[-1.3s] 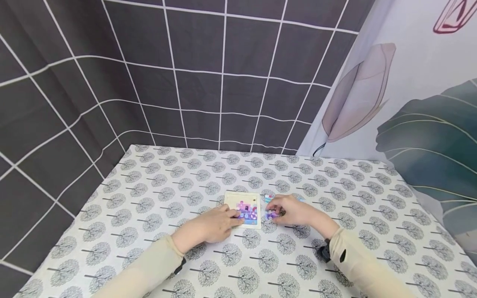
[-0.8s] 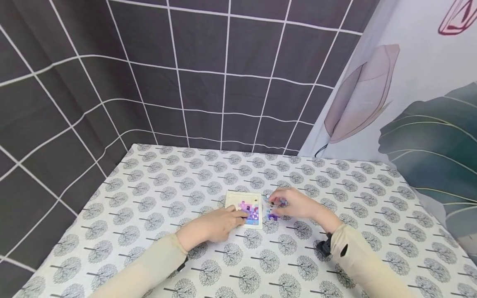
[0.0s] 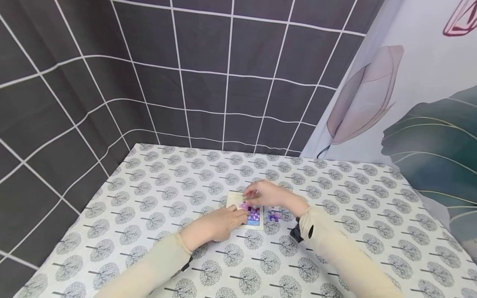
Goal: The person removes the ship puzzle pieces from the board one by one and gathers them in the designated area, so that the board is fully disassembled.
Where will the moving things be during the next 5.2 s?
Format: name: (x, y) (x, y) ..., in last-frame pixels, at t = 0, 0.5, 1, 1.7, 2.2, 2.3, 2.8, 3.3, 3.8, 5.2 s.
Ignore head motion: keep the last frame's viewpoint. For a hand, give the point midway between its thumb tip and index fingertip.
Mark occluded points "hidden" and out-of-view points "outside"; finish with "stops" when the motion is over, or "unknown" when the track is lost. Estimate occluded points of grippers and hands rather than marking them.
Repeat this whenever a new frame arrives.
pink puzzle piece: (245, 206) (244, 206) (243, 204) (244, 207) (245, 206) (246, 206) (249, 202) (260, 205) (274, 209) (293, 215)
left hand: (240, 227) (244, 225) (245, 226) (247, 228) stops
right hand: (248, 201) (245, 206) (245, 210) (246, 210) (246, 208) (247, 209) (251, 204) (262, 209) (277, 210) (297, 216)

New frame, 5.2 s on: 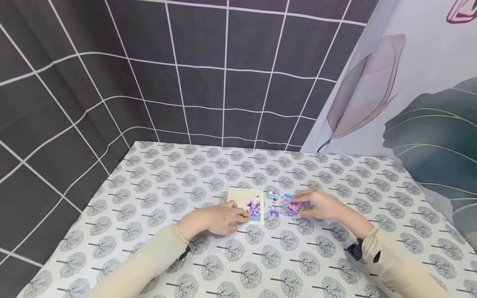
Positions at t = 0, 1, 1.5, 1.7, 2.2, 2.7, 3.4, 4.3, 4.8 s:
right hand: (297, 210) (294, 217) (293, 217) (294, 217) (295, 217) (295, 218) (287, 213) (265, 213) (260, 211)

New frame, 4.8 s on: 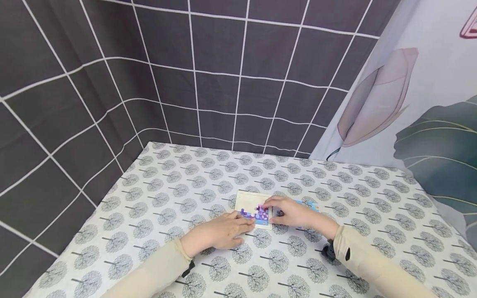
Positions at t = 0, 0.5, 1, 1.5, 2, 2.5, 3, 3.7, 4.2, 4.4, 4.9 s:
purple and pink spotted puzzle piece: (262, 210) (263, 210) (263, 210) (262, 210) (262, 209) (264, 209) (273, 212) (292, 220) (303, 226) (306, 227) (313, 227)
right hand: (268, 215) (267, 213) (266, 214) (266, 213) (266, 211) (266, 211) (276, 213) (295, 223) (307, 229) (310, 229) (317, 229)

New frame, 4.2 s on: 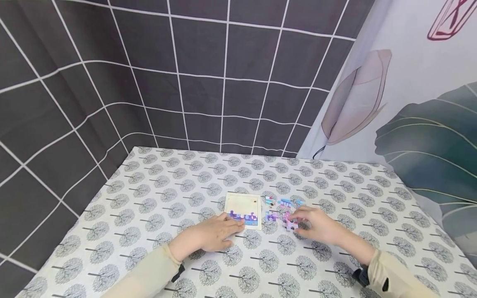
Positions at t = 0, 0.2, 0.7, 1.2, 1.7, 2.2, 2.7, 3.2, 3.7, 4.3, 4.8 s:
purple and pink spotted puzzle piece: (291, 224) (295, 225) (301, 224) (306, 222) stops
right hand: (295, 227) (298, 227) (305, 227) (310, 225) (311, 224) (311, 223) (309, 223) (310, 224) (309, 223) (292, 217) (279, 212)

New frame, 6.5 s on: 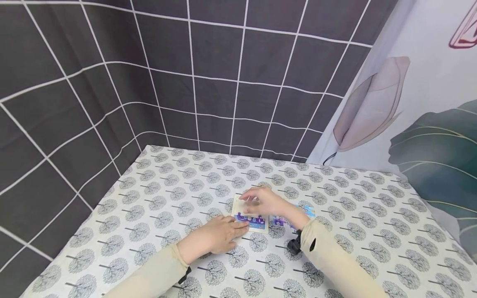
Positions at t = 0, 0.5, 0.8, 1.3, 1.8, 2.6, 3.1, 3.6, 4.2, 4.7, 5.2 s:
blue and purple corner puzzle piece: (239, 217) (239, 217) (238, 217) (237, 216) (237, 216) (237, 216) (238, 215) (241, 213) (249, 213) (261, 217) (265, 221)
right hand: (245, 206) (240, 216) (240, 218) (240, 220) (240, 220) (239, 221) (239, 219) (242, 216) (251, 216) (262, 220) (267, 224)

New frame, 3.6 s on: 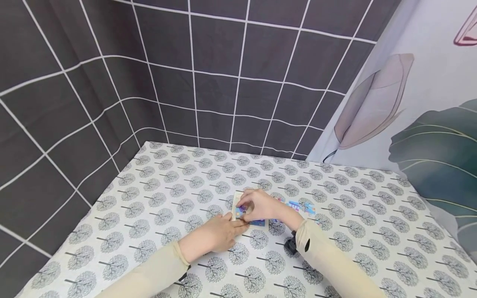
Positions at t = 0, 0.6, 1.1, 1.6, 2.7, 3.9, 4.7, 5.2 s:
blue and purple corner puzzle piece: (241, 210) (250, 210) (261, 214) (265, 219) (279, 230) (281, 235) stops
right hand: (242, 214) (251, 213) (262, 217) (267, 221) (281, 235) stops

